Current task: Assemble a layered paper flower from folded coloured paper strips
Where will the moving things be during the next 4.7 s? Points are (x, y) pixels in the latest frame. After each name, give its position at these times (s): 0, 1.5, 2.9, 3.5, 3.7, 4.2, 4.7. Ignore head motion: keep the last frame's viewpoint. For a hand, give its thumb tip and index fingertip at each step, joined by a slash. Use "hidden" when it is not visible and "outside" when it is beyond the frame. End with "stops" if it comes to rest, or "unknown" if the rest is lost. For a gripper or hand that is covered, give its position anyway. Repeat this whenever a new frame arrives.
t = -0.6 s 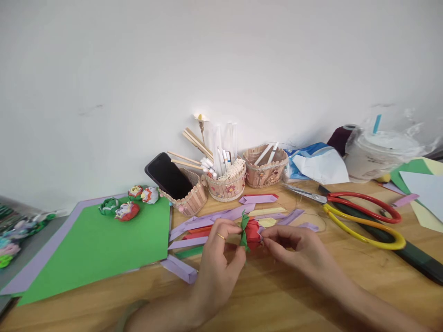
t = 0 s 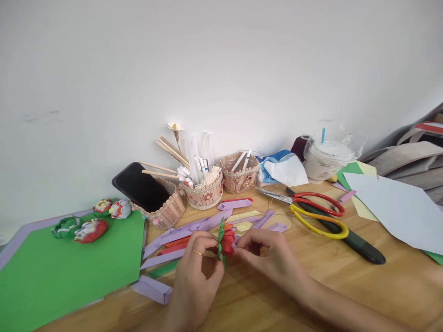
right hand: (236, 247)/(236, 258) (230, 249)/(233, 262) (233, 244)/(231, 259) (230, 251)/(232, 259) (229, 254)/(233, 259) (228, 251)/(235, 255) (227, 251)/(236, 257)

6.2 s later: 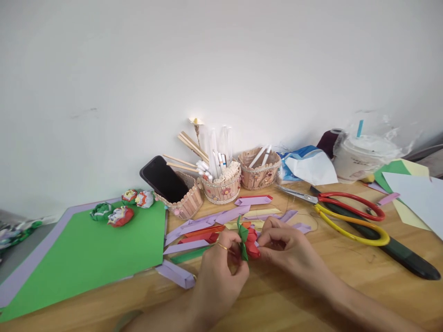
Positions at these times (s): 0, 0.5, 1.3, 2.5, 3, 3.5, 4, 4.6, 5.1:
layered paper flower with red petals and green leaves: (250, 241) (250, 241) (246, 234) (247, 235) (248, 232) (251, 241) (249, 232) stops
left hand: (240, 260)/(242, 248) (241, 260)/(244, 248) (239, 242)/(234, 234) (240, 245)/(236, 237) (241, 236)/(235, 228) (232, 225)/(256, 232) (246, 248)/(240, 213) (251, 254)/(240, 214) (250, 255)/(239, 216)
right hand: (248, 244)/(254, 255) (249, 245)/(256, 257) (256, 237)/(249, 246) (253, 241)/(253, 251) (256, 233)/(254, 227) (265, 238)/(258, 238) (269, 234)/(265, 230) (267, 232)/(263, 233) (265, 235)/(262, 234)

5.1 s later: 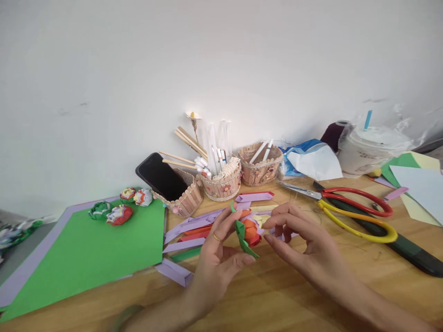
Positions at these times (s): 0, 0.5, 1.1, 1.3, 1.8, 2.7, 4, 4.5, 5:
right hand: (266, 233)/(263, 232) (263, 236)/(264, 241) (263, 236)/(266, 246) (266, 236)/(264, 245) (262, 236)/(262, 248) (263, 234)/(260, 245) (261, 244)/(266, 249) (262, 238)/(262, 252) (260, 239)/(262, 248)

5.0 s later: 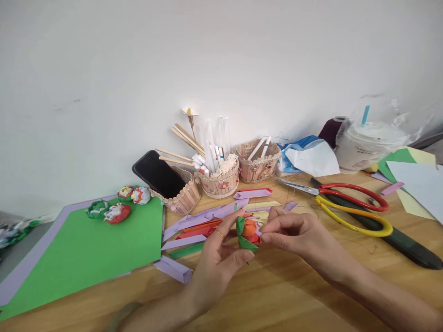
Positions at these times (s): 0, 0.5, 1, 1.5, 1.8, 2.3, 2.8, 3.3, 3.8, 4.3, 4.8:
left hand: (249, 249)/(242, 213) (247, 242)/(239, 212) (247, 243)/(240, 212) (249, 247)/(243, 214) (250, 246)/(243, 213) (251, 252)/(243, 216) (250, 258)/(244, 220) (251, 258)/(241, 218) (253, 254)/(244, 216) (250, 249)/(241, 214) (248, 247)/(241, 215)
right hand: (257, 235)/(260, 243) (257, 233)/(256, 244) (263, 233)/(260, 243) (264, 234)/(261, 246) (264, 234)/(260, 244) (263, 234)/(257, 241) (264, 239)/(261, 246) (258, 240)/(263, 250) (261, 243)/(261, 256) (258, 236)/(261, 247) (264, 236)/(260, 246)

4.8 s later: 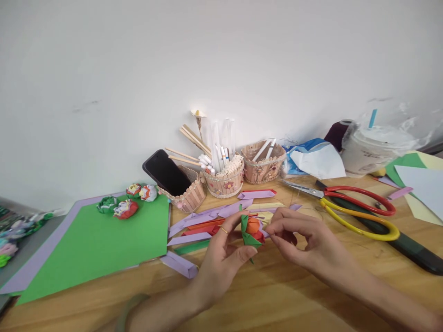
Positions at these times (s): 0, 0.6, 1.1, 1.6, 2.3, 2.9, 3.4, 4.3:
layered paper flower with red petals and green leaves: (253, 229) (254, 233) (251, 231) (251, 231) (254, 234) (251, 238) (252, 263) (254, 268)
left hand: (252, 244)/(246, 214) (257, 251)/(246, 218) (255, 248)/(243, 216) (255, 248)/(244, 217) (258, 252)/(247, 220) (240, 223)/(260, 227) (240, 228)/(267, 272) (244, 229)/(266, 272)
right hand: (268, 235)/(265, 245) (270, 236)/(263, 237) (261, 231)/(262, 242) (262, 233)/(261, 242) (255, 238)/(270, 247) (276, 240)/(264, 242) (263, 254)/(256, 260) (262, 255)/(261, 266)

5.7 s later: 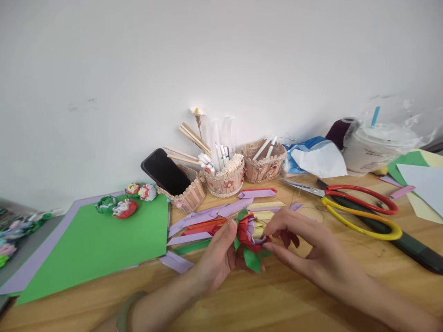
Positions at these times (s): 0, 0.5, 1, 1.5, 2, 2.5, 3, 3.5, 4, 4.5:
layered paper flower with red petals and green leaves: (252, 234) (256, 232) (245, 230) (245, 230) (245, 232) (247, 230) (244, 230) (248, 234) (243, 231) (239, 230)
left hand: (235, 218)/(256, 222) (240, 248)/(240, 200) (257, 248)/(234, 201) (243, 239)/(235, 207) (248, 241)/(237, 208) (253, 246)/(239, 210) (247, 241)/(238, 207) (249, 245)/(241, 210) (248, 241)/(237, 209) (247, 239)/(233, 206)
right hand: (267, 241)/(265, 242) (267, 227)/(276, 240) (261, 237)/(259, 240) (260, 236)/(256, 243) (265, 235)/(257, 243) (268, 232)/(259, 236) (256, 238)/(251, 244) (258, 243)/(255, 249) (262, 231)/(255, 237) (259, 234)/(253, 240)

